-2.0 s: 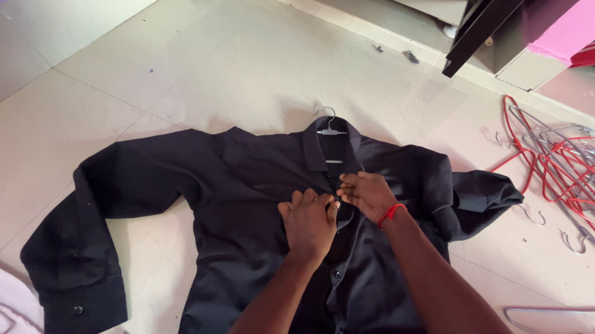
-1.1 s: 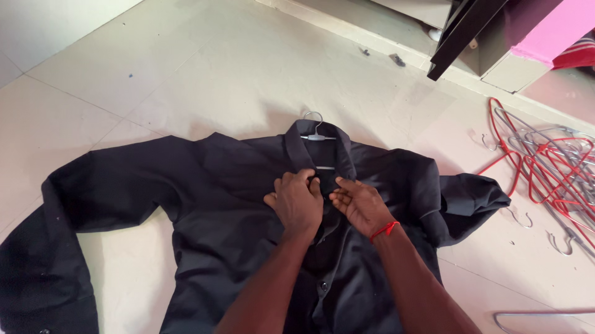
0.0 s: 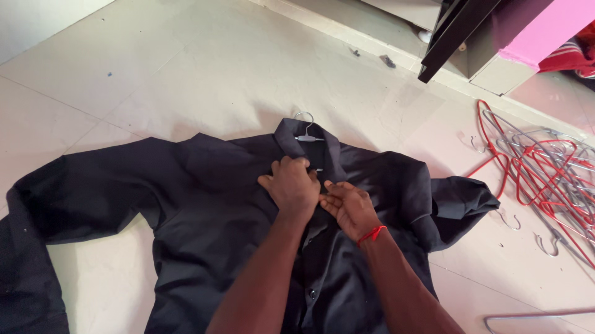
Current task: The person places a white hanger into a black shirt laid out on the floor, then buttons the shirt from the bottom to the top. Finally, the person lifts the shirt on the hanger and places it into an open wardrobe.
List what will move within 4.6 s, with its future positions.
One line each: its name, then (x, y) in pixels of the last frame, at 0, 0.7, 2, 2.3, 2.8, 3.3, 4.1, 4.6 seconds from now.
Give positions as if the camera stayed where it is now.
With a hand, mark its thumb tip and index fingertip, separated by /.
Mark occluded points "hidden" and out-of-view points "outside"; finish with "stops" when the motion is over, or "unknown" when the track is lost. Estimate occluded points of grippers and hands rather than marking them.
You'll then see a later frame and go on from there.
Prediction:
black button-up shirt: (303, 274) (303, 272) (304, 272) (305, 271) (306, 269) (309, 270) (305, 249) (264, 241)
left hand: (312, 174)/(307, 167) (316, 187)/(315, 192) (312, 182)/(312, 183) (318, 185)/(310, 186) (312, 181)/(312, 181) (310, 175)/(310, 180) (313, 188)/(311, 189) (318, 190)/(312, 192)
right hand: (328, 181)/(331, 187) (325, 187)/(320, 187) (320, 190)/(318, 186) (320, 188)/(318, 185) (319, 187)/(317, 186) (318, 180)/(325, 178) (331, 170)/(333, 165) (310, 152)/(314, 142)

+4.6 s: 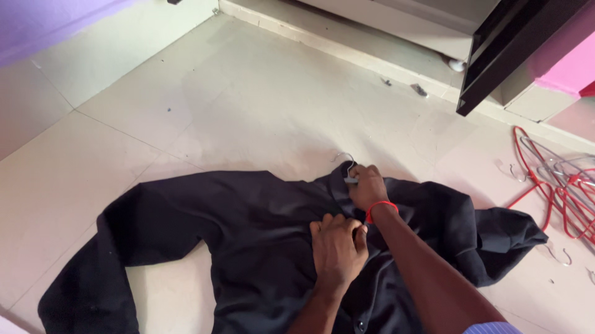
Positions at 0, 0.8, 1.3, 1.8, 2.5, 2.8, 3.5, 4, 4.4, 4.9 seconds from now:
black button-up shirt: (307, 274) (287, 263) (315, 273) outside hidden hidden hidden hidden hidden hidden
white hanger: (351, 180) (390, 192) (443, 225) outside hidden hidden hidden hidden hidden hidden
left hand: (364, 226)/(357, 227) (387, 287)/(367, 261) (393, 282)/(394, 274) outside unknown
right hand: (349, 182)/(352, 173) (379, 204)/(387, 188) (431, 235)/(457, 220) (581, 257)/(589, 222) unknown

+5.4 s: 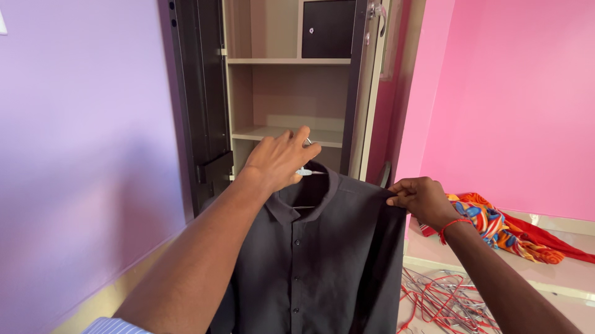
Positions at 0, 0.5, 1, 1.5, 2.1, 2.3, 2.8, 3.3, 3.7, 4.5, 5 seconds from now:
black button-up shirt: (305, 269) (304, 268) (309, 271) (305, 264) (318, 261) (318, 262) (316, 263) (299, 259) (286, 259) (229, 267) (152, 311)
white hanger: (304, 173) (307, 170) (317, 174) (320, 166) (330, 166) (331, 169) (327, 169) (316, 163) (297, 160) (194, 158) (64, 201)
left hand: (292, 173)/(306, 148) (297, 176)/(307, 151) (309, 180)/(317, 144) (286, 169)/(278, 175) (249, 211)/(243, 201) (232, 225)/(240, 206) (263, 200)/(260, 188) (256, 173)/(263, 165) (237, 172)/(243, 164) (157, 245)/(144, 239) (87, 328)/(58, 307)
right hand: (390, 203)/(390, 193) (392, 207)/(387, 191) (325, 181)/(324, 166) (331, 170)/(335, 166) (340, 170)/(342, 166) (340, 172)/(342, 167) (336, 171)/(338, 164) (354, 169)/(347, 153) (346, 177)/(349, 171) (231, 150)/(226, 143) (117, 187)/(97, 173)

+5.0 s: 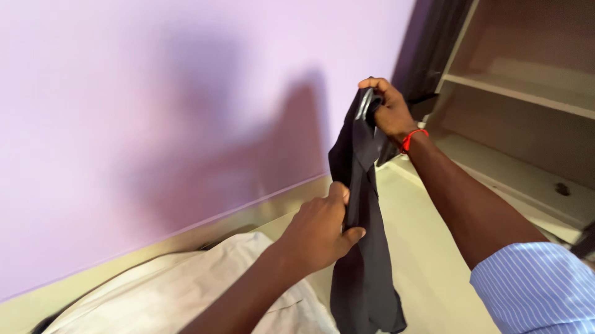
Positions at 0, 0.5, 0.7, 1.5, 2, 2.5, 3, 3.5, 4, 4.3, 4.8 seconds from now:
black button-up shirt: (364, 232) (285, 262) (253, 277) (166, 318) (167, 330) (186, 322) stops
white hanger: (363, 107) (215, 162) (173, 195) outside outside outside outside hidden hidden hidden hidden
left hand: (359, 232)/(341, 202) (246, 277)/(228, 253) (210, 298)/(191, 275) outside outside outside outside/(143, 329) (268, 259)/(245, 234) (406, 256)/(387, 231) (498, 297)/(483, 267) outside
right hand: (367, 105)/(359, 86) (234, 131)/(220, 122) (193, 155)/(184, 146) outside outside outside outside/(212, 319) (297, 283)/(306, 249) (447, 271)/(452, 254) (515, 302)/(516, 284) outside

